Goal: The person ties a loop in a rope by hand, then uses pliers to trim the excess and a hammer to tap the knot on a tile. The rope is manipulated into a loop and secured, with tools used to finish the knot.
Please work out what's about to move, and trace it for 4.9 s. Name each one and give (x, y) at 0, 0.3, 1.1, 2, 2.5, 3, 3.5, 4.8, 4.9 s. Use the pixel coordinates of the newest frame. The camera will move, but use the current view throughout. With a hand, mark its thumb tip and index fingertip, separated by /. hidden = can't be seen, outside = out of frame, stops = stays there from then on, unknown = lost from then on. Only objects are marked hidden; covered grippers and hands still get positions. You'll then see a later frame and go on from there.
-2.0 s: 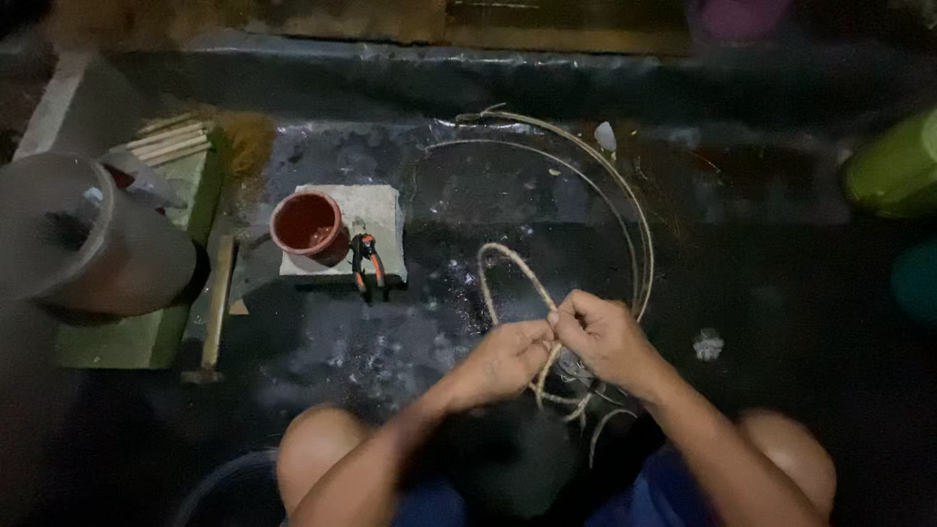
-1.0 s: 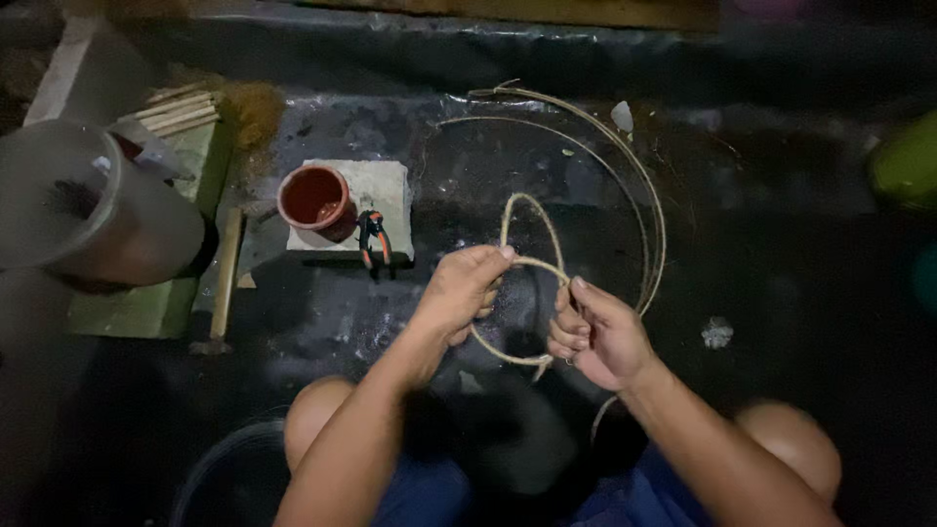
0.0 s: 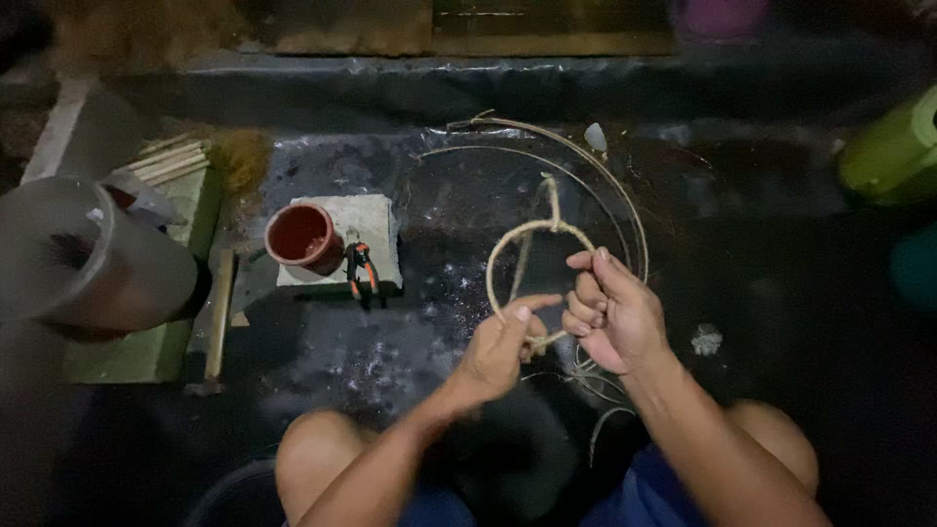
twine-wrapped hoop with small ring: (542, 266) (547, 269) (530, 264) (496, 202) (566, 262) (566, 219) (584, 243) (391, 171) (372, 170)
left hand: (520, 303)/(554, 300) (485, 301)/(532, 292) (467, 286)/(467, 285) (382, 222)/(394, 214) (434, 235)/(449, 219) (489, 284)/(463, 237) (480, 286)/(461, 251) (365, 257)/(372, 232) (352, 258)/(358, 230)
right hand: (606, 251)/(576, 263) (618, 253)/(588, 261) (627, 255)/(604, 274) (580, 270)/(570, 267) (569, 269)/(555, 261) (638, 228)/(593, 224) (745, 220)/(699, 210) (660, 228)/(655, 230) (654, 254)/(647, 252)

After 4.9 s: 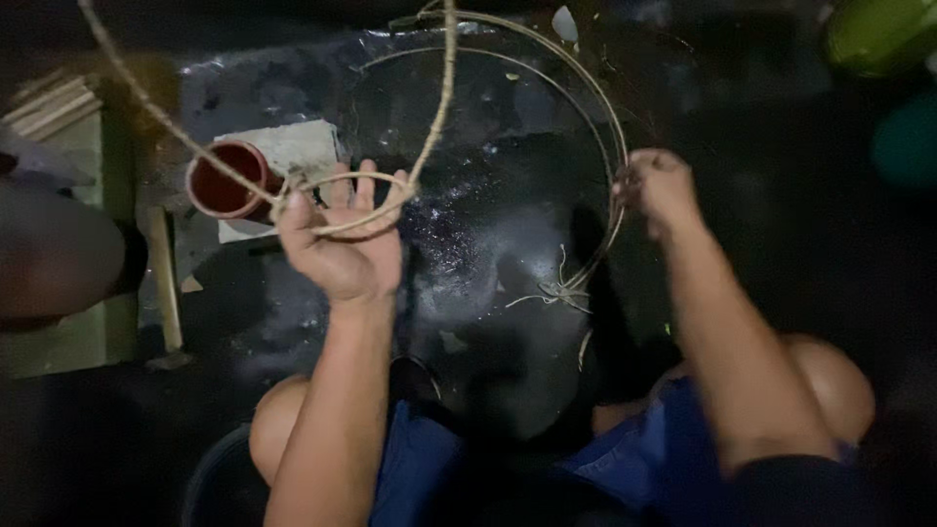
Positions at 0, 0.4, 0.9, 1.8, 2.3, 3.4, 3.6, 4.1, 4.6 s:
twine-wrapped hoop with small ring: (300, 88) (332, 37) (358, 56) (397, 63) (409, 86) (401, 101) stops
gray metal pliers: hidden (557, 286) (565, 252) (523, 206) (545, 189) (531, 193) stops
left hand: (297, 202)/(301, 167) (313, 196)/(299, 163) (305, 183)/(320, 163) (309, 181)/(337, 165) (317, 186)/(293, 161) (308, 185)/(298, 165) (304, 187)/(298, 179) (303, 196)/(295, 154) (301, 206)/(277, 144)
right hand: (635, 158)/(628, 157) (566, 289)/(579, 276) (568, 270)/(555, 248) (534, 242)/(504, 200) (552, 223)/(532, 172) (528, 220)/(523, 188) (530, 224)/(524, 191) (528, 225)/(519, 213) (528, 225)/(520, 217)

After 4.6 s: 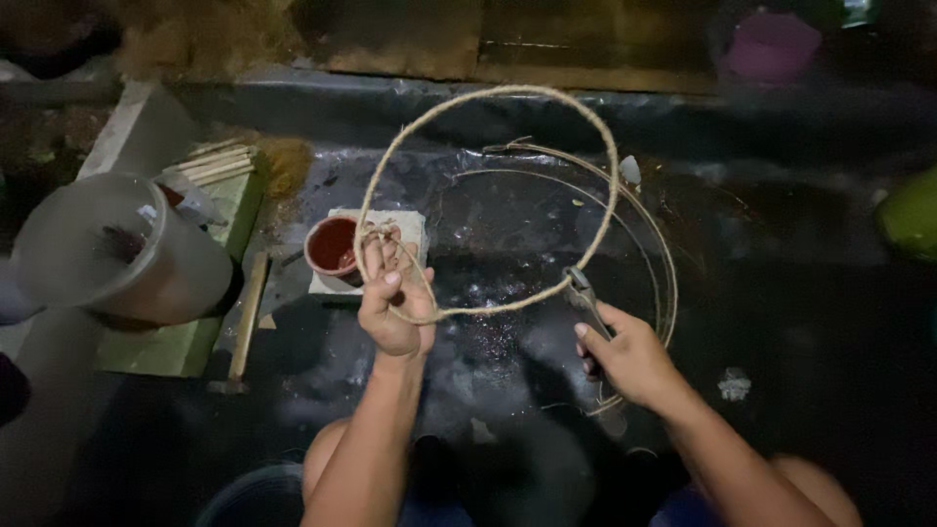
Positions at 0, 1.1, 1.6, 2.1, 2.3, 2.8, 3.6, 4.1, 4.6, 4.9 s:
twine-wrapped hoop with small ring: (488, 205) (495, 168) (506, 173) (518, 195) (511, 194) (522, 224) (547, 270) (535, 268) (601, 250) (623, 228)
gray metal pliers: (587, 305) (597, 293) (585, 285) (601, 284) (599, 292) (601, 289) (614, 303) (633, 294) (720, 271) (756, 251)
left hand: (388, 277)/(381, 225) (426, 237)/(501, 219) (426, 242)/(491, 229) (408, 244)/(456, 227) (400, 244)/(435, 230) (403, 230)/(433, 229) (540, 336)/(544, 319) (530, 319)/(530, 301) (548, 320)/(447, 266) (559, 302)/(510, 272)
right hand: (575, 332)/(568, 323) (579, 312)/(572, 269) (572, 307)/(560, 298) (593, 311)/(586, 268) (595, 317)/(592, 266) (596, 310)/(593, 292) (606, 322)/(592, 315) (630, 288)/(603, 278) (685, 272)/(680, 246) (711, 271)/(710, 245)

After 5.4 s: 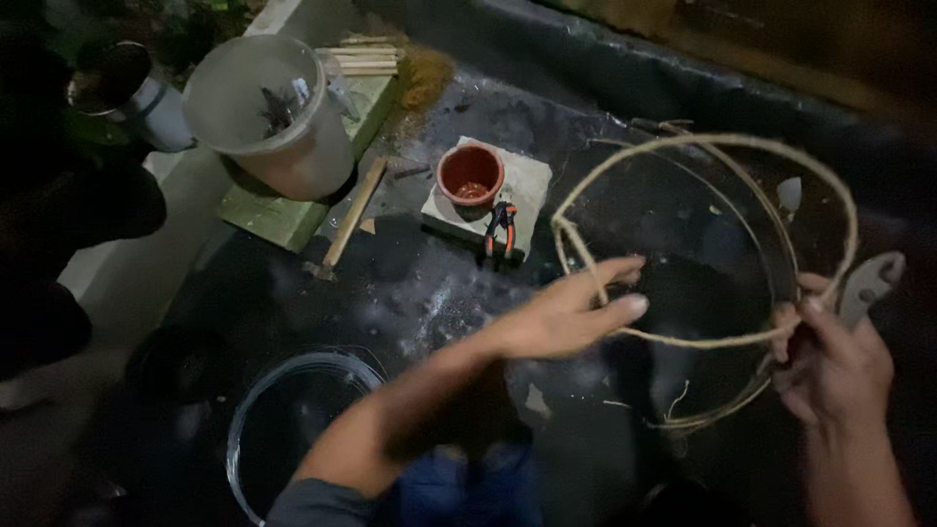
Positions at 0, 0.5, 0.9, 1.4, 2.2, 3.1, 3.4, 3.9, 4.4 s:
twine-wrapped hoop with small ring: (706, 242) (782, 351) (758, 338) (738, 339) (817, 333) (673, 426) stops
gray metal pliers: (861, 300) (860, 339) (859, 365) (858, 393) outside (781, 435) (597, 273) (538, 271) hidden
orange and black cutting pliers: (501, 230) (501, 230) (501, 230) (501, 230) (516, 236) (553, 413) stops
small red-brown pot: (470, 177) (470, 184) (446, 181) (406, 305) stops
square white tile block: (489, 196) (489, 196) (489, 196) (489, 196) (489, 196) (489, 196) (488, 201) (486, 205) (533, 244)
left hand: (630, 308)/(630, 266) (447, 164)/(435, 176) (417, 190)/(422, 189) (387, 304)/(378, 294) (523, 276)/(495, 223) (450, 226)/(433, 218) (444, 185)/(433, 203) (436, 200)/(442, 217) (479, 243)/(484, 257)
right hand: (814, 294)/(798, 284) (840, 394)/(859, 380) (826, 399)/(846, 381) (810, 392)/(821, 371) (902, 415)/(927, 397) (754, 435)/(767, 455) (577, 248)/(571, 262) (527, 236)/(524, 243) (581, 282)/(577, 292)

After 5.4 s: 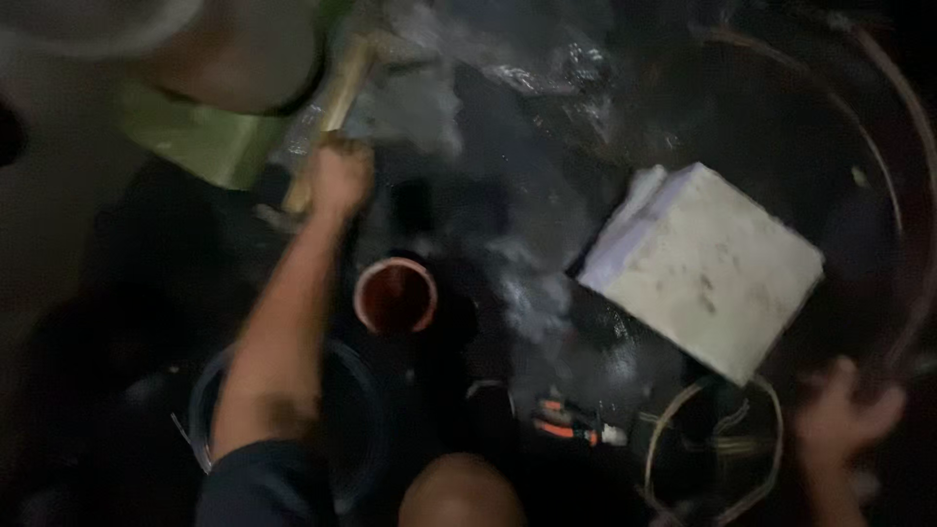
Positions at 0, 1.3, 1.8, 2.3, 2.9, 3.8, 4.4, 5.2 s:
twine-wrapped hoop with small ring: (713, 451) (713, 451) (713, 451) (749, 457) (820, 329) (725, 271) (727, 250) (742, 247)
wooden-handled hammer: (325, 135) outside outside outside (817, 439) (654, 409) (648, 367) (655, 353)
left hand: (373, 132)/(361, 128) (793, 463)/(796, 437) (614, 383)/(560, 359) (631, 362)/(638, 353) (598, 261)/(605, 229) (580, 209)/(574, 199) (576, 216)/(572, 198) (587, 211)/(584, 200)
right hand: (833, 354)/(838, 357) (786, 480)/(826, 440) outside outside (796, 321)/(812, 314) (625, 333)/(628, 322) (616, 320)/(626, 298) (625, 320)/(638, 302)

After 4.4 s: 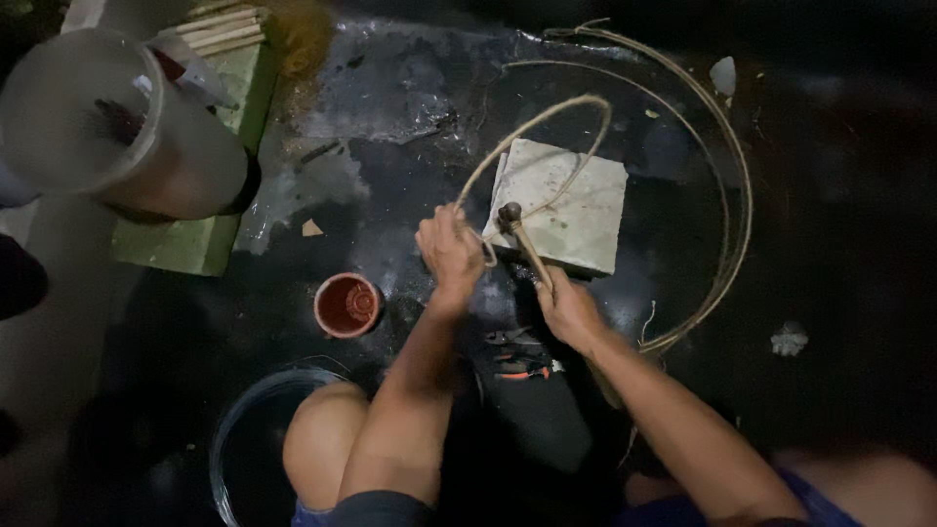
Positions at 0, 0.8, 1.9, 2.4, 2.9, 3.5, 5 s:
twine-wrapped hoop with small ring: (533, 176) (533, 167) (542, 170) (541, 163) (536, 171) (531, 170) (493, 177)
wooden-handled hammer: (556, 296) (555, 282) (555, 288) (557, 287) (563, 287) (561, 284) (600, 311)
left hand: (462, 208)/(458, 198) (467, 201)/(464, 196) (474, 205)/(470, 200) (473, 203)/(472, 198) (470, 206)/(469, 202) (468, 200)/(457, 184) (482, 225)/(478, 206)
right hand: (536, 281)/(541, 264) (541, 277)/(549, 262) (539, 282)/(549, 273) (543, 275)/(555, 272) (546, 277)/(560, 274) (541, 271)/(554, 269) (582, 289)/(589, 290)

